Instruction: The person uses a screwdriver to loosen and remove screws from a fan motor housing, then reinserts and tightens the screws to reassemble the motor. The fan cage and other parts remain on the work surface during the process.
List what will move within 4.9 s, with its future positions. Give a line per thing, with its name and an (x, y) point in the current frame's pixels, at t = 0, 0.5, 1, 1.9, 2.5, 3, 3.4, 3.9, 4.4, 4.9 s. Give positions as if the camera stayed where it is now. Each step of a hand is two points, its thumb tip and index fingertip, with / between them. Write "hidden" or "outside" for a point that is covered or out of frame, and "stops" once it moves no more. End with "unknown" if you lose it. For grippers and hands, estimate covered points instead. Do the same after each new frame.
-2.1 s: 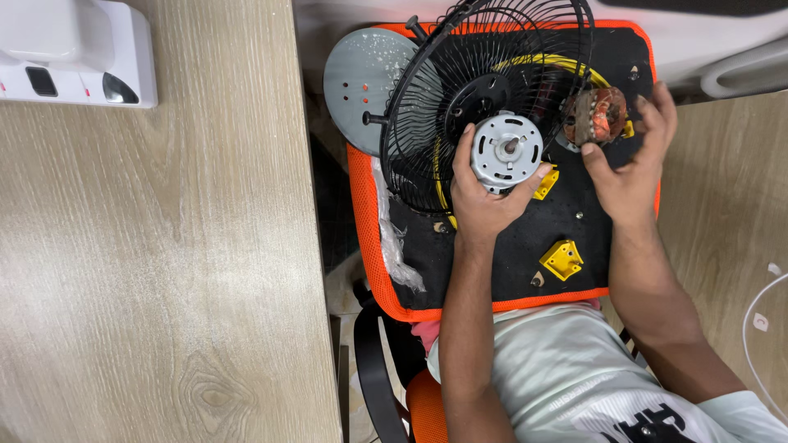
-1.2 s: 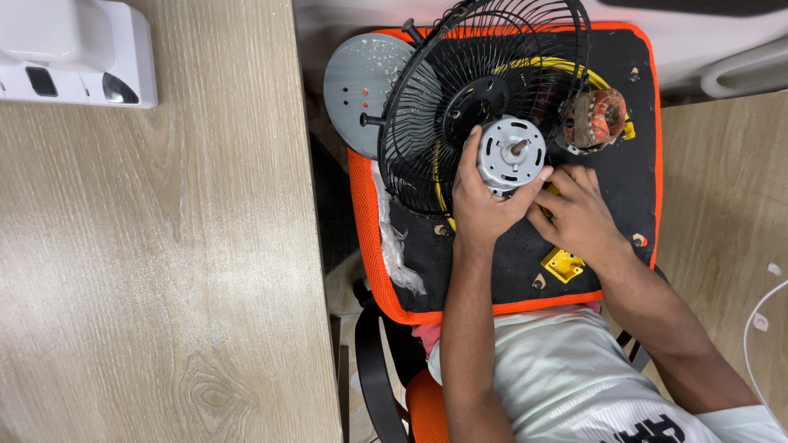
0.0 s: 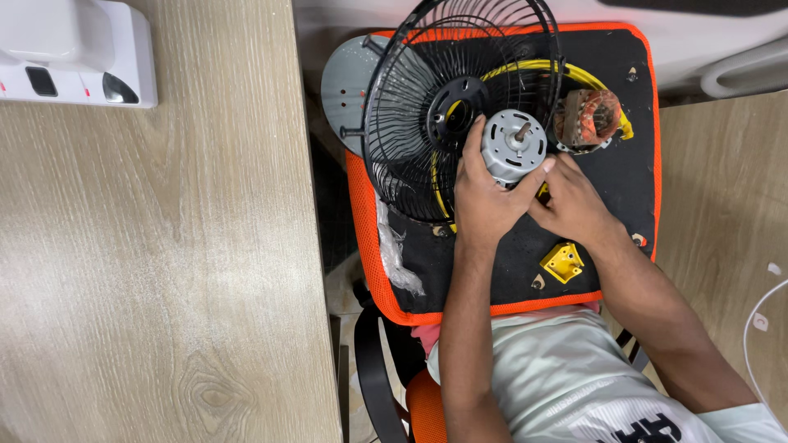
red and black screwdriver: hidden (555, 165) (574, 160) (565, 136) (555, 155) (551, 152) (557, 149) (603, 241) (549, 171) (571, 169)
left hand: (550, 165)/(479, 118) (549, 174)/(483, 117) (542, 167)/(481, 116) (502, 169)/(516, 119) (509, 183)/(460, 133) (496, 178)/(448, 119) (499, 180)/(455, 120) (513, 184)/(469, 119) (514, 189)/(476, 120) (519, 186)/(483, 120)
right hand: (529, 198)/(533, 168) (559, 185)/(567, 164) (644, 210)/(649, 212) (577, 189)/(586, 177) (577, 175)/(566, 160) (575, 176)/(574, 171) (581, 180)/(582, 180) (584, 217)/(581, 207) (577, 196)/(574, 191) (584, 189)/(591, 197)

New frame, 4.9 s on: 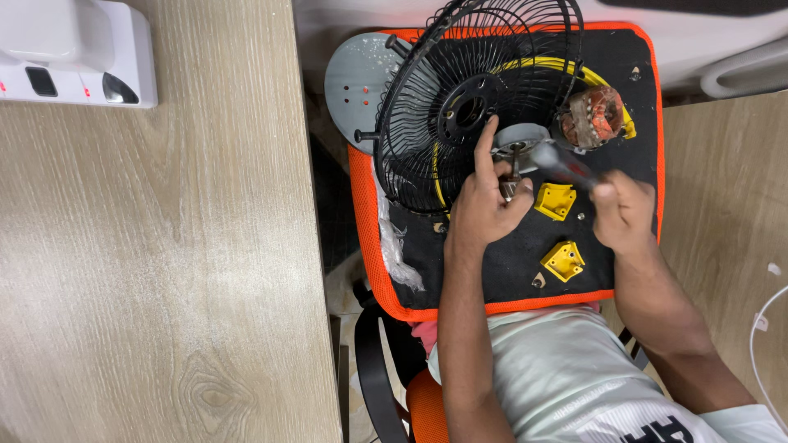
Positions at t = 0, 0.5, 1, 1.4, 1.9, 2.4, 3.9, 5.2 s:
grey motor housing with rotor and shaft: (520, 148) (518, 148) (523, 143) (537, 138) (541, 126) (531, 131) (535, 135) (530, 129)
red and black screwdriver: (571, 170) (645, 267) (625, 129) (618, 99) (586, 115) (575, 119) (533, 169) (545, 164)
left hand: (520, 186)/(484, 120) (518, 185)/(481, 120) (554, 201)/(505, 123) (524, 182)/(534, 133) (522, 168)/(517, 145) (529, 159)/(496, 134) (509, 167)/(487, 153) (516, 166)/(487, 151)
right hand: (584, 190)/(592, 197) (607, 217)/(602, 211) (630, 169)/(606, 176) (607, 162)/(593, 154) (594, 162)/(576, 163) (593, 167)/(574, 172) (561, 204)/(557, 206) (572, 193)/(574, 207)

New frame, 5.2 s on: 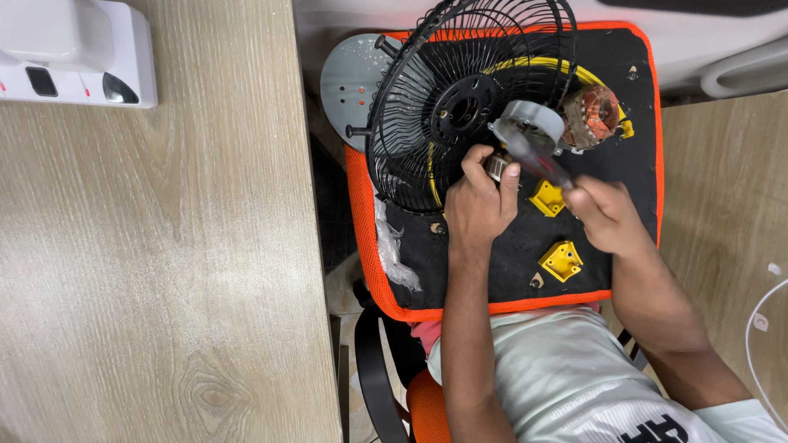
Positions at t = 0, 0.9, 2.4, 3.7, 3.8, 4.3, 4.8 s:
red and black screwdriver: (544, 164) (595, 190) (561, 153) (557, 174) (615, 246) (587, 207) (541, 147)
left hand: (515, 166)/(486, 151) (513, 165)/(491, 159) (522, 166)/(504, 154) (517, 171)/(494, 158) (514, 169)/(492, 155) (519, 169)/(491, 151) (521, 168)/(496, 157)
right hand: (571, 193)/(574, 207) (591, 196)/(599, 207) (591, 183)/(587, 209) (587, 197)/(587, 203) (600, 221)/(594, 214) (574, 200)/(581, 206) (585, 174)/(581, 195)

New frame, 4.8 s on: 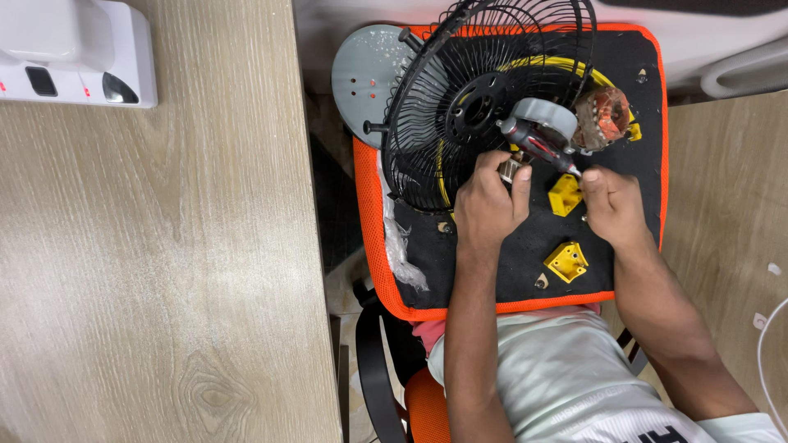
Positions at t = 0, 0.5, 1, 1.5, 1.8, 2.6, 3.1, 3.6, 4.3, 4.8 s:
red and black screwdriver: (545, 148) (593, 207) (614, 205) (539, 162) (548, 212) (553, 241) (539, 142) (537, 147) stops
left hand: (527, 169)/(501, 158) (526, 174)/(505, 156) (520, 171)/(500, 157) (512, 171)/(495, 156) (510, 170)/(493, 153) (514, 170)/(499, 162) (523, 165)/(506, 164) (544, 171)/(509, 147) (536, 170)/(506, 156) (538, 167)/(510, 150)
right hand: (589, 175)/(585, 196) (613, 206)/(600, 208) (616, 195)/(605, 197) (583, 189)/(587, 205) (581, 204)/(586, 204) (589, 242)/(591, 233) (574, 173)/(586, 183) (565, 173)/(566, 171) (561, 171)/(571, 173) (564, 177)/(572, 187)

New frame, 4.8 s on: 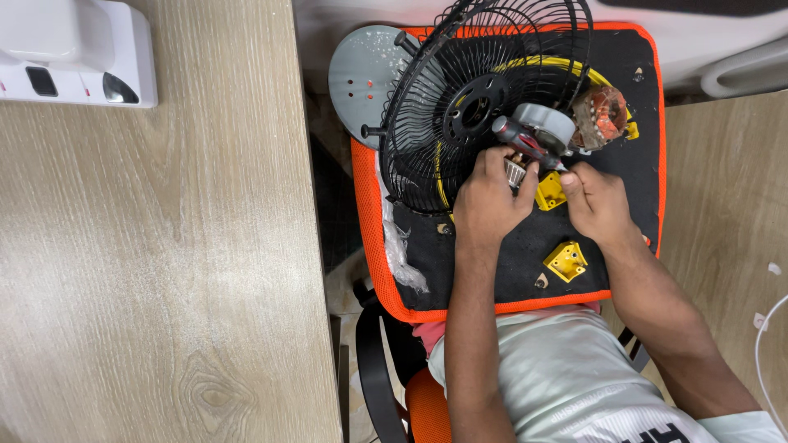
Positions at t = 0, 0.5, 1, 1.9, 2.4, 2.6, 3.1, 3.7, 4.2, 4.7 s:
grey motor housing with rotor and shaft: (543, 127) (543, 135) (552, 133) (537, 126) (532, 131) (528, 129) (528, 130) (520, 134) (528, 134) (531, 128)
red and black screwdriver: (532, 146) (534, 156) (551, 152) (523, 206) (526, 210) (542, 155) (533, 155) (530, 215) (530, 159) (538, 153)
left hand: (535, 166)/(507, 149) (529, 174)/(505, 161) (539, 174)/(515, 160) (533, 161)/(508, 155) (528, 158)/(504, 153) (528, 165)/(501, 157) (518, 164)/(495, 156) (520, 166)/(497, 162) (521, 171)/(498, 163) (528, 169)/(504, 161)
right hand: (561, 176)/(570, 186) (557, 176)/(562, 178) (558, 180)/(566, 184) (556, 209)/(560, 208) (558, 199)/(563, 201) (572, 169)/(576, 175) (566, 173)/(571, 172) (559, 199)/(567, 194) (564, 180)/(568, 177) (568, 182)/(570, 181)

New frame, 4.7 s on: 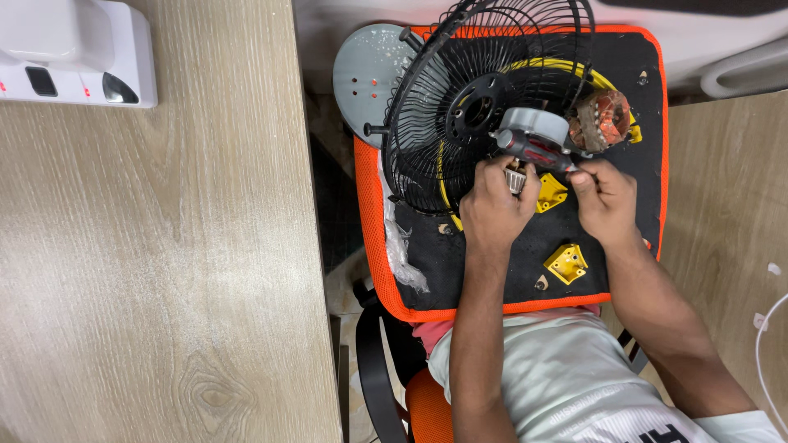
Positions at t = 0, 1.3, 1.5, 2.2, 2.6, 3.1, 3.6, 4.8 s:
red and black screwdriver: (540, 153) (530, 180) (548, 147) (540, 230) (547, 150) (540, 223) (536, 154) (546, 201)
right hand: (570, 181)/(572, 181) (566, 198)/(571, 194) (579, 178)/(583, 177) (569, 209)/(575, 200) (570, 181)/(575, 180) (564, 199)/(570, 194) (571, 174)/(579, 177) (578, 190)/(581, 189)

